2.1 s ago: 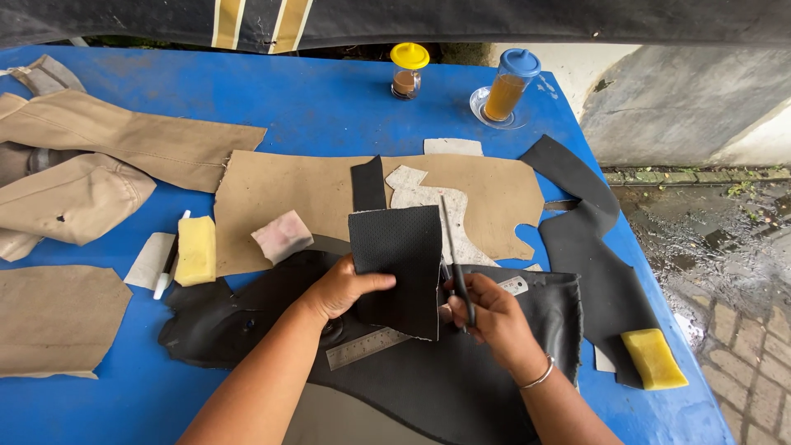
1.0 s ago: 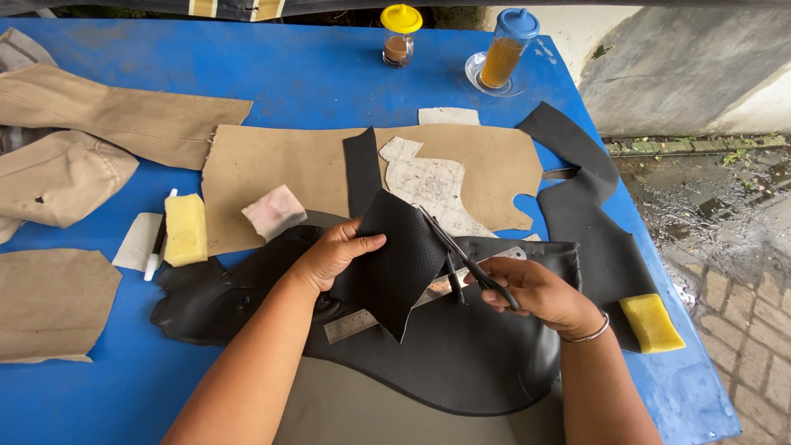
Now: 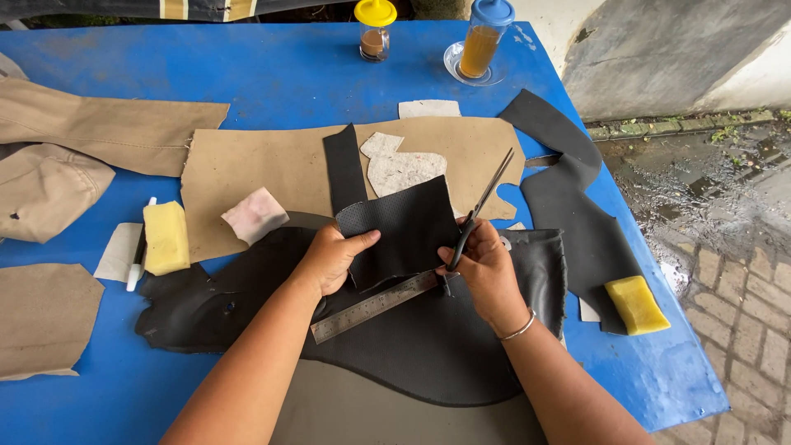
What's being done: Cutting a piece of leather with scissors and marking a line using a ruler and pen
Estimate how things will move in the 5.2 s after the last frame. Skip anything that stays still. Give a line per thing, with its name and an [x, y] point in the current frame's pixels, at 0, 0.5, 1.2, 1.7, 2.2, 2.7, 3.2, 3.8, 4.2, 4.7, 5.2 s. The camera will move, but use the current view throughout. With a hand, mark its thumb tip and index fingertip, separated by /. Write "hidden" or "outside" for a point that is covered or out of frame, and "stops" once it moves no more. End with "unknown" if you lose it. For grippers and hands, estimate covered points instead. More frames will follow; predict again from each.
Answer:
small black leather rectangle: [399, 232] [364, 210] [370, 213] [377, 220] [382, 231] [392, 240] [405, 232] [360, 232] [354, 231] [328, 227] [223, 319]
green and black handled scissors: [475, 214] [434, 240] [436, 236] [438, 231] [447, 225] [479, 214] [507, 217] [431, 252] [422, 249] [472, 234] [544, 237]
left hand: [381, 232]/[376, 213] [341, 205]/[330, 190] [350, 208]/[338, 190] [352, 216]/[343, 196] [357, 224]/[352, 205] [297, 208]/[375, 212] [284, 250]/[391, 223] [356, 221]/[342, 194] [355, 216]/[342, 191] [322, 216]/[311, 187] [212, 307]/[216, 280]
right hand: [440, 249]/[455, 228] [435, 272]/[432, 259] [435, 267]/[432, 256] [437, 264]/[435, 253] [442, 256]/[441, 249] [444, 247]/[458, 227] [459, 234]/[475, 223] [440, 291]/[436, 263] [424, 282]/[420, 267] [471, 271]/[484, 243] [573, 263]/[570, 267]

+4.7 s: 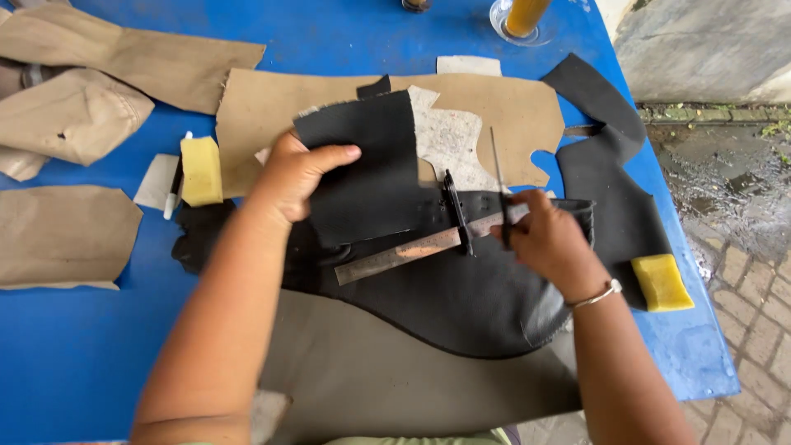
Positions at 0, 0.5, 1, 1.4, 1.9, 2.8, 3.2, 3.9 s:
small black leather rectangle: [361, 169] [252, 250] [272, 274] [270, 282] stops
green and black handled scissors: [502, 194] [575, 207] [579, 230] [572, 224] stops
steel ruler: [434, 244] [434, 244] [434, 244] [434, 244] [451, 244] [417, 214] [423, 207] [420, 215]
black pen: [459, 214] [459, 214] [459, 214] [459, 214] [468, 193] [466, 161] [408, 148] [338, 166]
left hand: [358, 156]/[349, 126] [245, 234]/[249, 211] [287, 244]/[257, 174] [405, 299]/[386, 224] [406, 296]/[385, 232] [435, 268]/[419, 221] [434, 263]/[417, 217] [429, 269]/[414, 223]
right hand: [497, 230]/[514, 204] [601, 235]/[597, 239] [576, 270]/[602, 282] [506, 224]/[511, 200] [484, 219]/[474, 197] [451, 194]/[458, 171] [398, 171]/[402, 161] [343, 182]/[341, 169]

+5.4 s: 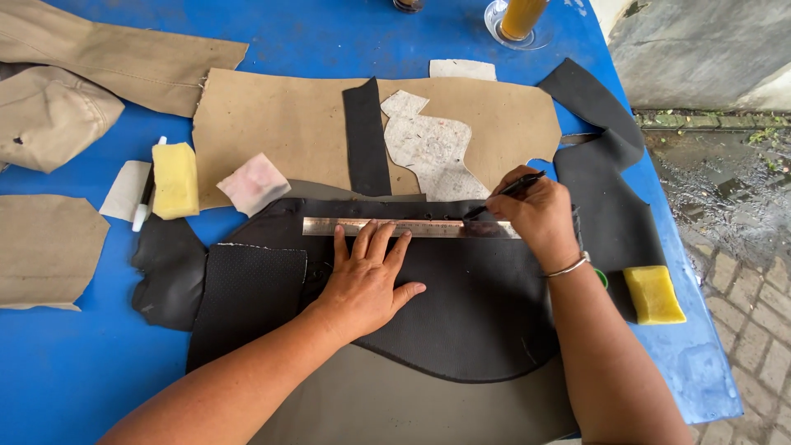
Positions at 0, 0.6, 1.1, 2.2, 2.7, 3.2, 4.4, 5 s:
steel ruler: [414, 229] [414, 228] [417, 227] [432, 229] [431, 230] [437, 231] [426, 230] [427, 237]
black pen: [504, 194] [517, 196] [530, 192] [514, 194] [511, 193] [538, 182] [484, 221] [461, 182]
left hand: [422, 287]/[407, 234] [423, 284]/[406, 234] [427, 284]/[409, 235] [429, 288]/[414, 237] [428, 289]/[413, 238] [428, 289]/[411, 235] [379, 238]/[389, 226] [423, 280]/[403, 237]
right hand: [494, 203]/[497, 196] [514, 203]/[517, 196] [527, 199]/[533, 195] [505, 203]/[511, 193] [502, 201]/[509, 194] [529, 197]/[540, 192] [488, 233]/[487, 222] [440, 170]/[440, 167]

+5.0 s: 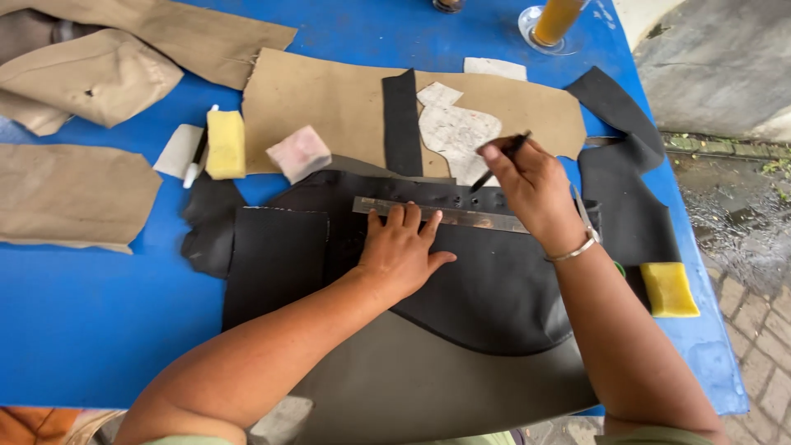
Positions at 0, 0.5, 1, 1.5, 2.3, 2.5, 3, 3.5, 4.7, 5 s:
steel ruler: [457, 218] [457, 219] [456, 221] [460, 220] [462, 219] [464, 218] [485, 224] stops
black pen: [502, 161] [382, 178] [456, 181] [510, 195] [543, 197] [557, 196] [549, 192] [508, 203] [573, 194] [583, 192]
left hand: [452, 256]/[436, 215] [453, 258]/[432, 215] [451, 266]/[429, 220] [450, 265]/[428, 219] [450, 267]/[430, 218] [453, 269]/[431, 218] [481, 271]/[453, 224] [491, 271]/[462, 223] stops
right hand: [484, 147]/[482, 147] [373, 182]/[372, 172] [451, 181]/[445, 177] [498, 195]/[493, 192] [532, 194]/[532, 191] [550, 191]/[549, 195] [548, 194]/[544, 193] [495, 202]/[498, 194] [573, 192]/[570, 194] [585, 194]/[583, 200]

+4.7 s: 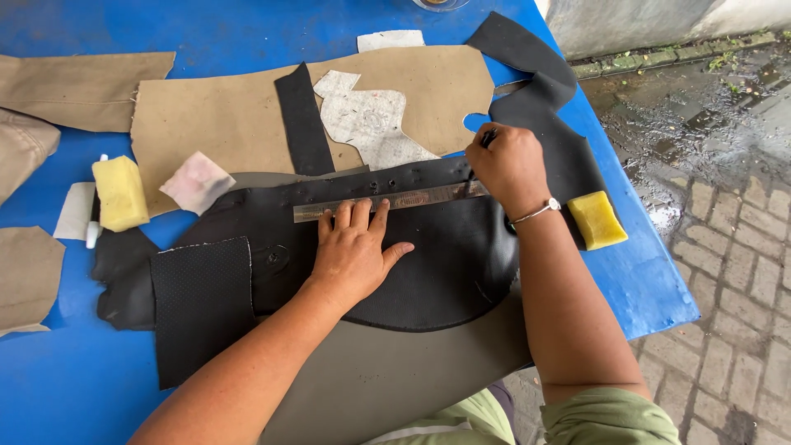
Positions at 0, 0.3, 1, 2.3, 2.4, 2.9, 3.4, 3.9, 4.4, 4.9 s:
steel ruler: [403, 199] [403, 199] [388, 201] [368, 192] stops
black pen: [483, 148] [492, 144] [455, 180] [429, 181] [429, 181] [429, 180] [427, 151] [268, 167] [317, 160] [376, 155]
left hand: [408, 247]/[384, 206] [408, 247]/[383, 207] [398, 248]/[370, 208] [386, 243]/[350, 198] [385, 243]/[350, 200] [383, 239]/[348, 198] [384, 242]/[348, 200] stops
right hand: [482, 146]/[481, 149] [494, 145]/[495, 151] [455, 182]/[449, 170] [433, 192]/[430, 178] [430, 194]/[430, 179] [430, 189]/[434, 178] [400, 139]/[401, 135] [265, 172]/[258, 168] [317, 164]/[307, 163] [369, 155]/[363, 156]

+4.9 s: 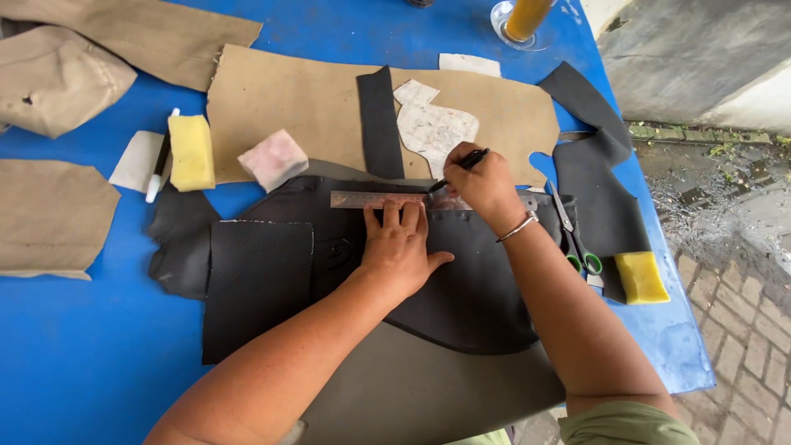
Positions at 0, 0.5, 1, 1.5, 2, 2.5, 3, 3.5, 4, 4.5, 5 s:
black pen: [459, 169] [495, 176] [530, 174] [530, 176] [503, 191] [502, 194] [496, 203] [512, 177] [395, 172] [398, 172] [462, 179]
left hand: [447, 259]/[418, 207] [447, 259]/[417, 208] [446, 257]/[417, 206] [446, 256]/[418, 206] [444, 244]/[419, 206] [408, 194]/[410, 193] [412, 202]/[411, 216] [443, 252]/[432, 213] [445, 258]/[427, 216] stops
right hand: [452, 168]/[445, 168] [487, 176]/[481, 176] [528, 173]/[529, 176] [529, 172]/[530, 177] [504, 195]/[496, 186] [501, 202]/[503, 192] [500, 213]/[498, 205] [485, 168]/[492, 163] [381, 182]/[379, 172] [392, 179]/[383, 174] [448, 184]/[444, 180]

